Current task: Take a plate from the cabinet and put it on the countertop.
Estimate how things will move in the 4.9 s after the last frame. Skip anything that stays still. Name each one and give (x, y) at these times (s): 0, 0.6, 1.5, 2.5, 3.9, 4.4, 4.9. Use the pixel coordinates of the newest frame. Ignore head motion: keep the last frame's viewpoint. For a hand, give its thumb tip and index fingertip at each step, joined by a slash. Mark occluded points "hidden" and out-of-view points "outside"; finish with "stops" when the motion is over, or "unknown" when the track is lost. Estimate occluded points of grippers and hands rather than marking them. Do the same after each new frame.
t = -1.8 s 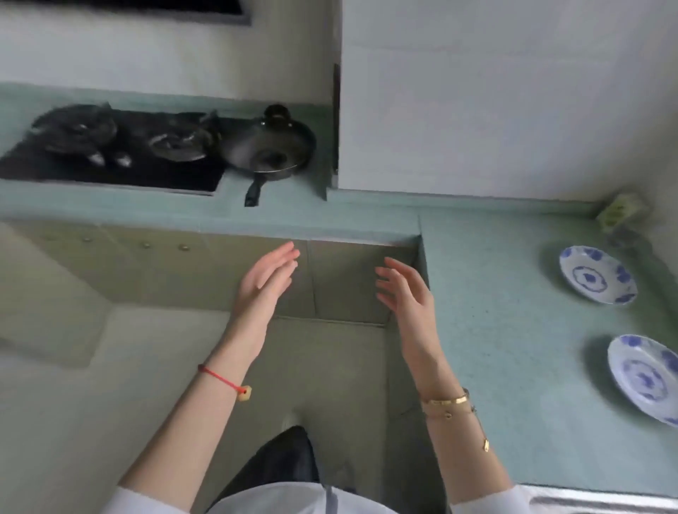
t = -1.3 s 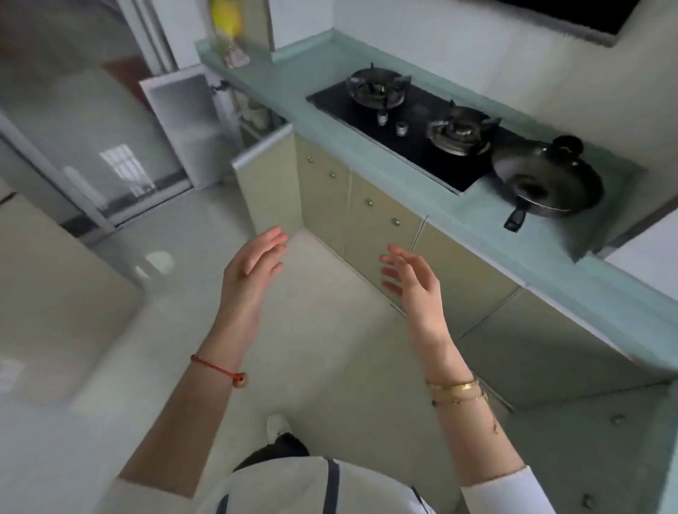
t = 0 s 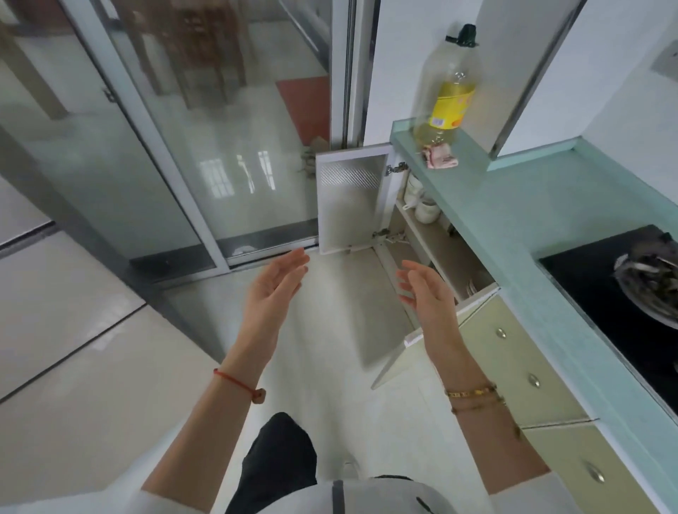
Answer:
white plate with green leaf pattern: hidden (440, 290) (440, 290) (445, 301) (402, 280) (410, 234) (469, 202)
left hand: (300, 271)/(304, 252) (333, 164)/(341, 157) (408, 241)/(413, 240) (435, 292)/(439, 288) (391, 269)/(396, 263) (394, 224)/(404, 214) (454, 185)/(470, 174)
right hand: (411, 276)/(401, 267) (391, 211)/(390, 207) (432, 276)/(433, 276) (449, 315)/(456, 320) (408, 298)/(417, 298) (418, 257)/(428, 256) (472, 233)/(490, 235)

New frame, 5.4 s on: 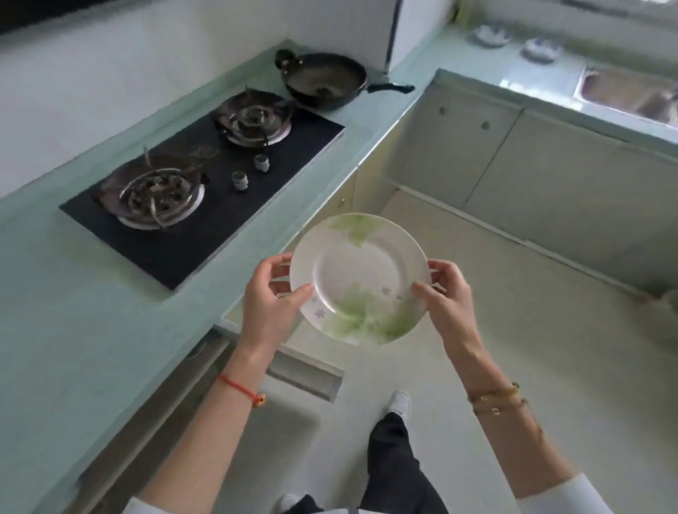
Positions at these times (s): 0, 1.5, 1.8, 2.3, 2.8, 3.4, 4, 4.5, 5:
white plate with green leaf pattern: (360, 279) (552, 46) (539, 31) (499, 33) (475, 47) (473, 48) (476, 49) (476, 49) hidden
left hand: (313, 284)/(296, 255) (527, 42)/(528, 25) (518, 28)/(512, 19) (482, 35)/(475, 27) (459, 49)/(454, 43) (457, 48)/(447, 42) (473, 16)/(467, 8) (513, 46)/(500, 44) (615, 160)/(607, 167)
right hand: (414, 288)/(418, 266) (579, 59)/(583, 54) (561, 39)/(566, 35) (520, 40)/(520, 39) (495, 55)/(495, 52) (492, 53)/(496, 55) (504, 7)/(498, 6) (506, 30)/(499, 31) (543, 124)/(538, 129)

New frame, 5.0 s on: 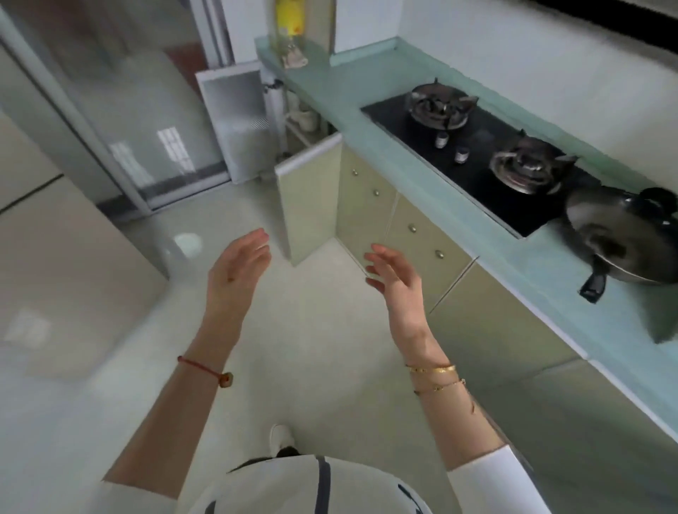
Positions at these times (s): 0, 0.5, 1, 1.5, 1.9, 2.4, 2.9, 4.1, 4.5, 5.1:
white plate with green leaf pattern: hidden hidden (335, 189) (335, 189) (335, 189) (335, 189) (335, 189) (335, 196) (312, 185) (281, 125)
left hand: (269, 259)/(265, 238) (144, 178)/(143, 163) (145, 82)/(142, 71) (180, 60)/(182, 51) (221, 62)/(227, 56) (275, 119)/(280, 118) (311, 180)/(314, 176) (323, 194)/(330, 190) (302, 184)/(308, 176) (266, 127)/(276, 116)
right hand: (377, 262)/(370, 250) (245, 178)/(240, 172) (220, 91)/(216, 87) (227, 76)/(227, 74) (253, 83)/(256, 84) (298, 139)/(301, 140) (327, 197)/(326, 194) (342, 206)/(348, 206) (322, 197)/(326, 196) (290, 145)/(296, 146)

